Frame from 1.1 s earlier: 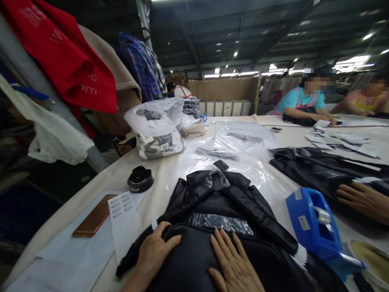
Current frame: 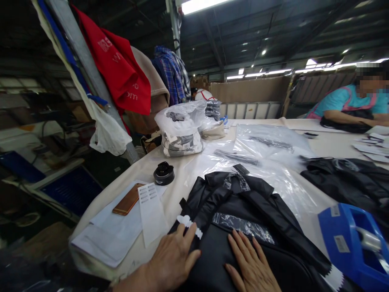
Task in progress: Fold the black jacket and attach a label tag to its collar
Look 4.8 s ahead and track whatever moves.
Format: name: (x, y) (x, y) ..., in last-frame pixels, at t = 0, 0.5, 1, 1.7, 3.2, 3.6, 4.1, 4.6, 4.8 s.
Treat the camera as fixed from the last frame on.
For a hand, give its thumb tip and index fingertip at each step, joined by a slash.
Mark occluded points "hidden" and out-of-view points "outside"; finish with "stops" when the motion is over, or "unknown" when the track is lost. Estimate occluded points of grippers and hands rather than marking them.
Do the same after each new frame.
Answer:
black backpack: (238, 242) (240, 240) (238, 238) (237, 235) (234, 239) (230, 235) (232, 229) (233, 222) (233, 214)
left hand: (195, 243)/(198, 222) (193, 237)/(188, 210) (200, 197)/(198, 177) unknown
right hand: (227, 264)/(227, 236) (226, 265)/(227, 236) (228, 265)/(227, 236) (265, 244)/(263, 224) (305, 269)/(297, 248) (286, 258)/(283, 247) (238, 215)/(240, 202) stops

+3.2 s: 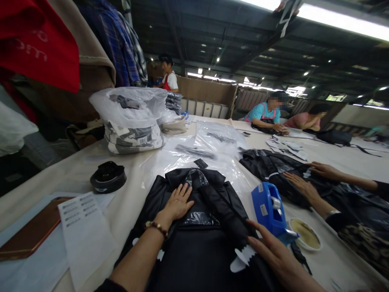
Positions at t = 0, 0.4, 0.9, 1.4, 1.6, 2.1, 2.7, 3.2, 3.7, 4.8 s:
black backpack: (196, 235) (193, 234) (194, 225) (195, 218) (195, 210) (188, 196) (187, 193) stops
black and white hang tag: (201, 164) (201, 164) (201, 164) (201, 164) (201, 164) (201, 164) (192, 162) (196, 161) (200, 156) (202, 159)
right hand: (249, 242)/(243, 226) (237, 239)/(235, 229) (199, 210)/(201, 196) (199, 209)/(201, 196) (201, 211)/(202, 198) (203, 165)/(205, 167) (193, 164)/(194, 158) (199, 166)/(196, 160) (204, 171)/(196, 168) (203, 164)/(203, 169)

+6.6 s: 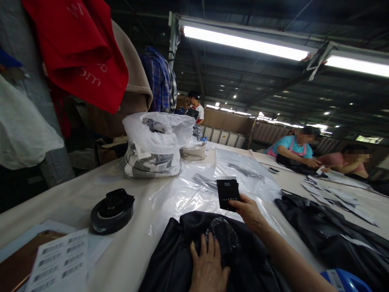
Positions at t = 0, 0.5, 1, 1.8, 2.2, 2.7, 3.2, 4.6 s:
black backpack: (208, 260) (213, 266) (213, 271) (213, 281) (212, 284) (213, 288) (216, 287) (220, 290)
black and white hang tag: (229, 195) (227, 251) (230, 256) (232, 258) (233, 255) (236, 261) (233, 251) (224, 253)
left hand: (230, 263)/(217, 239) (215, 264)/(214, 239) unknown
right hand: (229, 202)/(229, 194) (231, 254)/(228, 250) (231, 253)/(232, 256) (234, 255)/(232, 258) (237, 257)/(233, 255) (233, 260)/(227, 257) (237, 263)/(232, 234) (221, 279)/(214, 251)

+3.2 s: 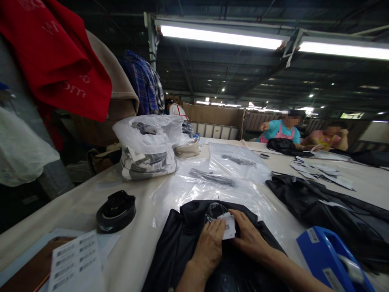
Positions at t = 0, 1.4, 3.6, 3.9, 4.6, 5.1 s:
black backpack: (216, 258) (216, 260) (219, 225) (218, 226) (218, 229) (218, 231)
black and white hang tag: (227, 226) (218, 229) (227, 229) stops
left hand: (217, 236)/(225, 222) (215, 251)/(215, 231) (227, 203)/(223, 210) (227, 204)/(223, 210) (229, 208)/(226, 214) (229, 207)/(225, 214)
right hand: (232, 236)/(226, 214) (220, 251)/(213, 230) (271, 184)/(273, 194) (300, 132)/(283, 136) (228, 204)/(224, 196) (225, 193)/(229, 200)

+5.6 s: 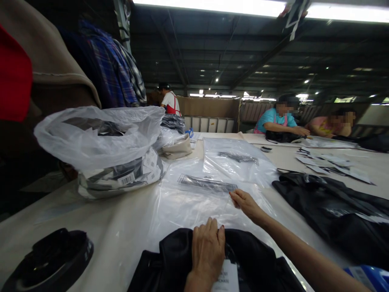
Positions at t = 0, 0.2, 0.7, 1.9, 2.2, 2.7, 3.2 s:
black backpack: (218, 266) (219, 268) (219, 268) (214, 274) (215, 280) stops
clear plastic packing bag: (208, 203) (207, 202) (207, 202) (203, 204) (205, 204) (212, 209) (216, 213)
left hand: (218, 227)/(218, 222) (215, 227)/(210, 210) (211, 225)/(206, 206) (205, 219)/(208, 215) (204, 218)/(207, 219) (230, 240)/(219, 228) (192, 224)/(198, 221)
right hand: (229, 191)/(234, 202) (229, 189)/(236, 199) (232, 185)/(236, 195) (221, 235)/(223, 201) (250, 219)/(237, 203) (284, 234)/(280, 234) (302, 267)/(290, 242)

